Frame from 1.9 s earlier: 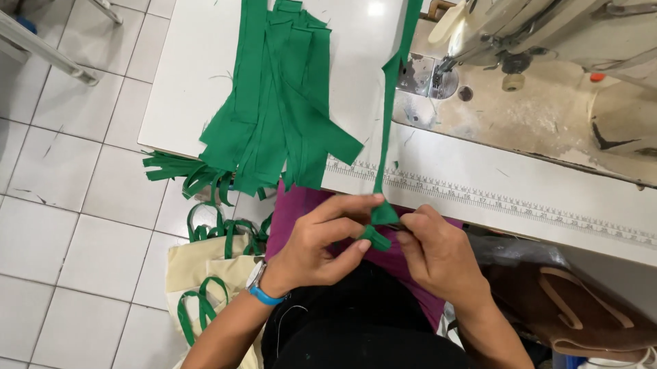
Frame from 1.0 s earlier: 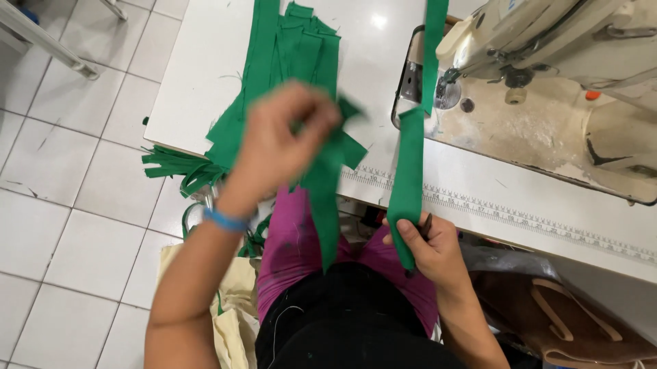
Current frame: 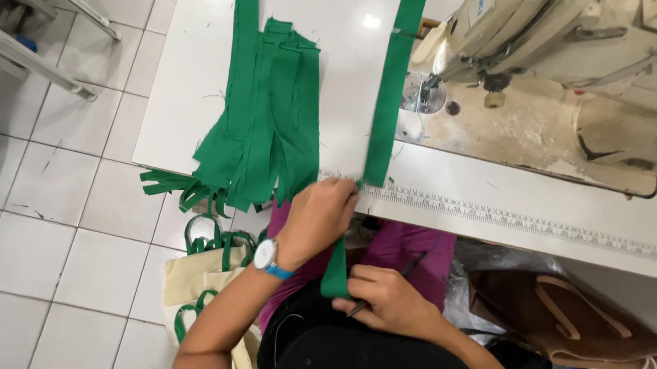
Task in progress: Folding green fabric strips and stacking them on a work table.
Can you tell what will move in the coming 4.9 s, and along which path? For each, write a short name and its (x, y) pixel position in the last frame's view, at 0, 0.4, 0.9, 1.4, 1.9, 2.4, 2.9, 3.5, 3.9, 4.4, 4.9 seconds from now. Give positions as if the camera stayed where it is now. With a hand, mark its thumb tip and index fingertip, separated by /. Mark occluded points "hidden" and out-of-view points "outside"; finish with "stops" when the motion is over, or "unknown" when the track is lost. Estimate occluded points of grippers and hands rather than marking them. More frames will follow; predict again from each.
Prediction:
thread snips: (361, 304) (387, 247) (393, 237) (403, 254) (371, 300) (391, 247) (414, 243) (376, 290) (392, 244) (407, 228) (393, 266)
green fabric strip: (336, 269) (360, 256) (354, 255) (321, 169) (296, 150) (296, 150) (296, 150) hidden hidden hidden hidden
green fabric strip: (390, 94) (373, 161) (365, 165) (384, 213) (334, 280) (371, 255) (378, 286) (285, 154) (285, 154) (285, 154) hidden
green fabric strip: hidden (404, 48) (399, 53) (415, 76) (388, 116) (394, 163) (393, 199) (334, 271) (357, 254) (379, 276) (304, 146)
green fabric strip: hidden hidden hidden hidden (394, 29) (397, 57) (399, 83) (380, 112) (376, 162) (390, 177) (377, 228)
green fabric strip: hidden hidden hidden hidden hidden hidden hidden (416, 31) (400, 56) (409, 56) (411, 86)
left hand: (358, 201)/(347, 195) (349, 250)/(350, 254) (355, 259)/(356, 262) (316, 141)/(318, 142) (361, 209)/(350, 212) (371, 261)/(367, 261) (367, 275)/(366, 281) (365, 203)/(354, 206) (372, 253)/(370, 251) (379, 280)/(373, 278) (313, 90)/(296, 55)
right hand: (341, 301)/(348, 288) (391, 253)/(392, 244) (397, 241)/(392, 236) (377, 244)/(370, 255) (358, 309)/(353, 288) (386, 251)/(396, 246) (386, 237)/(384, 246) (359, 292)/(355, 272) (383, 244)/(390, 237) (411, 232)/(392, 231) (368, 260)/(358, 256)

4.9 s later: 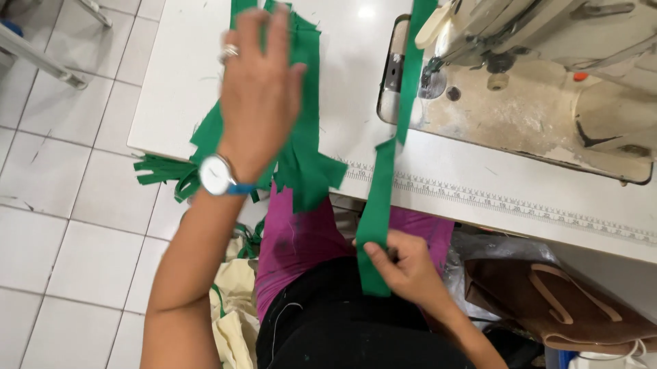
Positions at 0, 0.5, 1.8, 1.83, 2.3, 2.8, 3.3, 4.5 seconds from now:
thread snips: (392, 253) (407, 246) (409, 244) (408, 246) (395, 245) (392, 243) (412, 223) (395, 230)
green fabric strip: (377, 215) (371, 258) (304, 149) (303, 132) (303, 132) (303, 132) (303, 132) hidden
green fabric strip: (411, 72) (368, 153) (387, 209) (382, 223) (353, 279) (373, 255) (386, 282) (300, 134)
green fabric strip: hidden (402, 33) (413, 74) (412, 72) (383, 137) (385, 158) (398, 181) (373, 234)
green fabric strip: hidden hidden hidden hidden (414, 23) (401, 50) (409, 52) (387, 143)
left hand: (312, 75)/(296, 38) (367, 223)/(361, 220) (310, 85)/(299, 72) (306, 73)/(285, 38) (371, 210)/(365, 207) (369, 250)/(361, 249) (379, 282)/(373, 279) (374, 240)/(369, 238)
right hand: (368, 247)/(358, 244) (408, 242)/(390, 239) (381, 232)/(378, 236) (379, 234)/(377, 237) (398, 254)/(374, 239) (387, 245)/(391, 236) (407, 226)/(393, 229) (382, 232)/(390, 223)

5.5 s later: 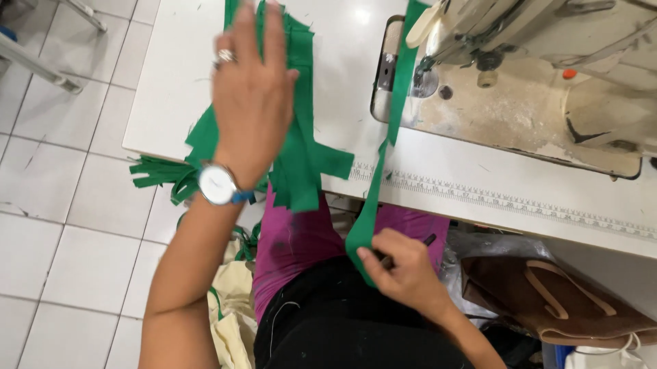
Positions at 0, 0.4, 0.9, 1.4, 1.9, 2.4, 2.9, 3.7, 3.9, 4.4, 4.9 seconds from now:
thread snips: (395, 258) (405, 244) (380, 223) (407, 226) (392, 264) (390, 231) (404, 209) (398, 263) (401, 238) (387, 217) (420, 238)
green fabric strip: (370, 210) (352, 254) (371, 219) (359, 225) (253, 111) stops
green fabric strip: (402, 72) (384, 116) (391, 139) (393, 198) (363, 221) (365, 240) (367, 258) (294, 122) stops
green fabric strip: hidden (397, 13) (394, 35) (396, 49) (389, 69) (388, 146) (391, 157) (355, 244) (376, 214) (373, 235) (322, 210)
green fabric strip: hidden hidden hidden hidden hidden (382, 39) (391, 39) (382, 88) (379, 119) (383, 127) (395, 188)
green fabric strip: hidden hidden hidden hidden hidden hidden hidden (417, 7) (405, 18) (411, 23) (417, 36)
left hand: (308, 78)/(287, 35) (373, 199)/(362, 200) (376, 235)/(369, 235) (358, 229)/(364, 230) (383, 172)/(357, 173) (367, 239)/(360, 236) (372, 258)/(368, 256) (368, 185)/(355, 189) (370, 222)/(357, 220) (375, 241)/(368, 241) (341, 163)/(333, 167)
right hand: (362, 251)/(372, 258) (409, 242)/(386, 241) (383, 227)/(387, 221) (385, 221)/(381, 232) (347, 281)/(357, 279) (382, 232)/(386, 223) (402, 212)/(387, 211) (359, 275)/(369, 270) (408, 237)/(394, 237) (388, 219)/(389, 216) (394, 229)/(395, 238)

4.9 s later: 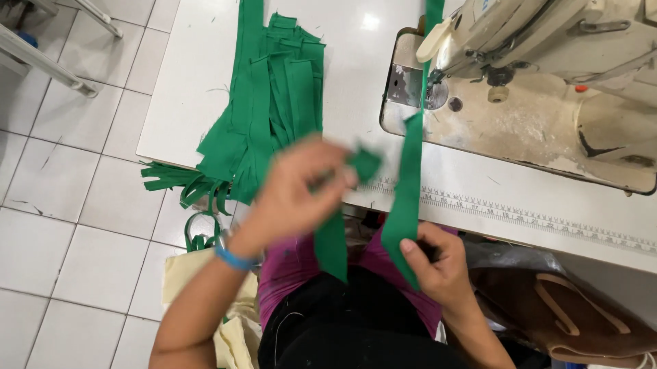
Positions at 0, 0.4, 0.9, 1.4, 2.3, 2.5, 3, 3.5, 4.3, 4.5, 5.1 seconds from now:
thread snips: (429, 251) (400, 274) (399, 232) (416, 225) (396, 281) (401, 287) (391, 251) (402, 211) (405, 266) (416, 258) (396, 253)
green fabric strip: (331, 220) (280, 119) (280, 119) (280, 119) (280, 119) (280, 119) (280, 119) (280, 119) hidden hidden hidden
green fabric strip: (404, 200) (355, 260) (364, 243) (387, 276) (327, 126) stops
green fabric strip: (429, 51) (399, 91) (394, 149) (401, 169) (357, 260) (359, 291) (372, 258) (351, 316) (290, 138) stops
green fabric strip: hidden (403, 5) (392, 48) (394, 61) (394, 102) (392, 125) (383, 158) (384, 235) (347, 276) (352, 248) (365, 252)
green fabric strip: hidden hidden hidden hidden (432, 19) (422, 29) (409, 68) (408, 102) (393, 131) (385, 161) (396, 160)
green fabric strip: hidden hidden hidden hidden hidden hidden hidden hidden (411, 47) (404, 63) (412, 70)
left hand: (352, 176)/(344, 180) (390, 184)/(359, 177) (377, 241)/(370, 240) (381, 275)/(375, 273) (403, 200)/(370, 197) (382, 211)/(365, 215) (384, 273)/(353, 269) (368, 343)/(363, 341) (370, 229)/(360, 226) (363, 252)/(370, 236) (375, 256)/(388, 225)
right hand: (403, 241)/(403, 250) (356, 297)/(368, 288) (398, 235)/(398, 230) (408, 227)/(395, 227) (349, 314)/(358, 304) (395, 310)/(367, 279) (389, 254)/(395, 247) (403, 213)/(397, 206) (380, 268)/(378, 243) (417, 253)/(398, 254) (392, 253)/(394, 247)

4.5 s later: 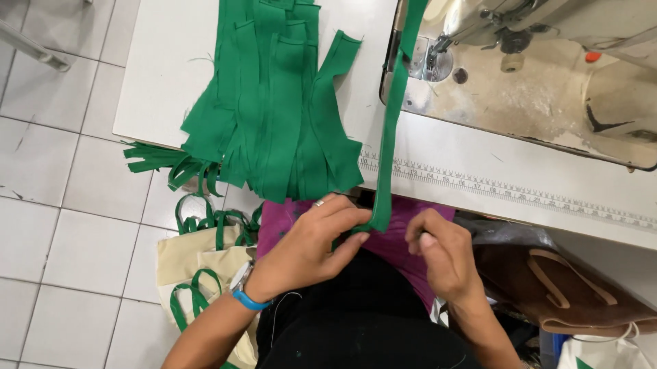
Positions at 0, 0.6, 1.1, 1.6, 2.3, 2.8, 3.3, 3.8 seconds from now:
thread snips: (421, 241) (400, 236) (396, 235) (414, 233) (400, 260) (399, 222) (418, 222) (415, 243)
green fabric strip: (354, 232) (368, 236) (386, 235) (371, 266) (288, 109) (288, 109) (288, 109) hidden
green fabric strip: (388, 138) (399, 137) (390, 140) (380, 186) (370, 250) (370, 245) (397, 287) (297, 81)
green fabric strip: (414, 26) (425, 34) (422, 42) (416, 59) (406, 86) (392, 117) (393, 174) (351, 236)
green fabric strip: hidden hidden hidden hidden hidden (416, 22) (418, 49) (400, 60)
left hand: (366, 236)/(374, 219) (379, 240)/(393, 207) (380, 234)/(374, 230) (396, 286)/(397, 276) (382, 199)/(374, 196) (380, 250)/(376, 247) (381, 283)/(378, 281) (393, 184)/(358, 174)
right hand: (423, 236)/(401, 237) (395, 235)/(397, 230) (400, 236)/(400, 231) (388, 231)/(391, 236) (384, 259)/(377, 246) (391, 225)/(397, 218) (391, 217)/(390, 220) (351, 276)/(369, 276)

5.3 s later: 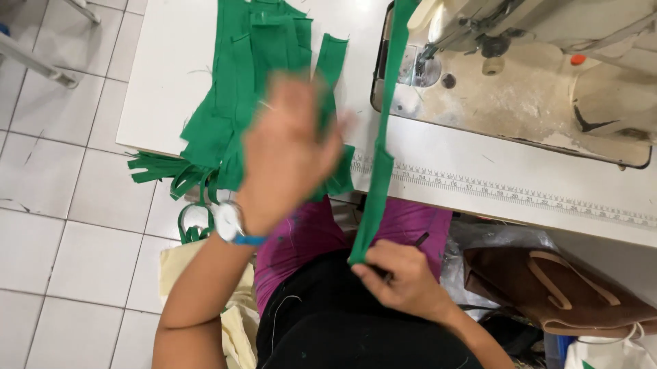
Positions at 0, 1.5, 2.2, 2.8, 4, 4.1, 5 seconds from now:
thread snips: (402, 260) (417, 238) (404, 236) (410, 225) (397, 227) (397, 227) (422, 230)
green fabric strip: (374, 205) (336, 191) (327, 124) stops
green fabric strip: (393, 67) (397, 181) (368, 247) (364, 231) (274, 109) stops
green fabric strip: hidden (417, 60) (386, 135) (385, 147) (377, 236) (375, 233) (387, 256)
green fabric strip: hidden hidden (403, 36) (403, 40) (393, 133) (397, 134) (403, 182)
green fabric strip: hidden hidden hidden hidden (386, 30) (387, 33) (391, 58)
left hand: (348, 116)/(313, 90) (346, 156)/(338, 149) (367, 235)/(359, 236) (371, 244)/(358, 242) (377, 245)/(361, 247) (378, 247)/(360, 250) (373, 252)/(372, 249)
right hand: (357, 266)/(364, 268) (390, 227)/(384, 225) (412, 232)/(402, 239) (408, 228)/(400, 225) (397, 232)/(404, 228) (391, 231)/(403, 229) (390, 226)/(387, 229)

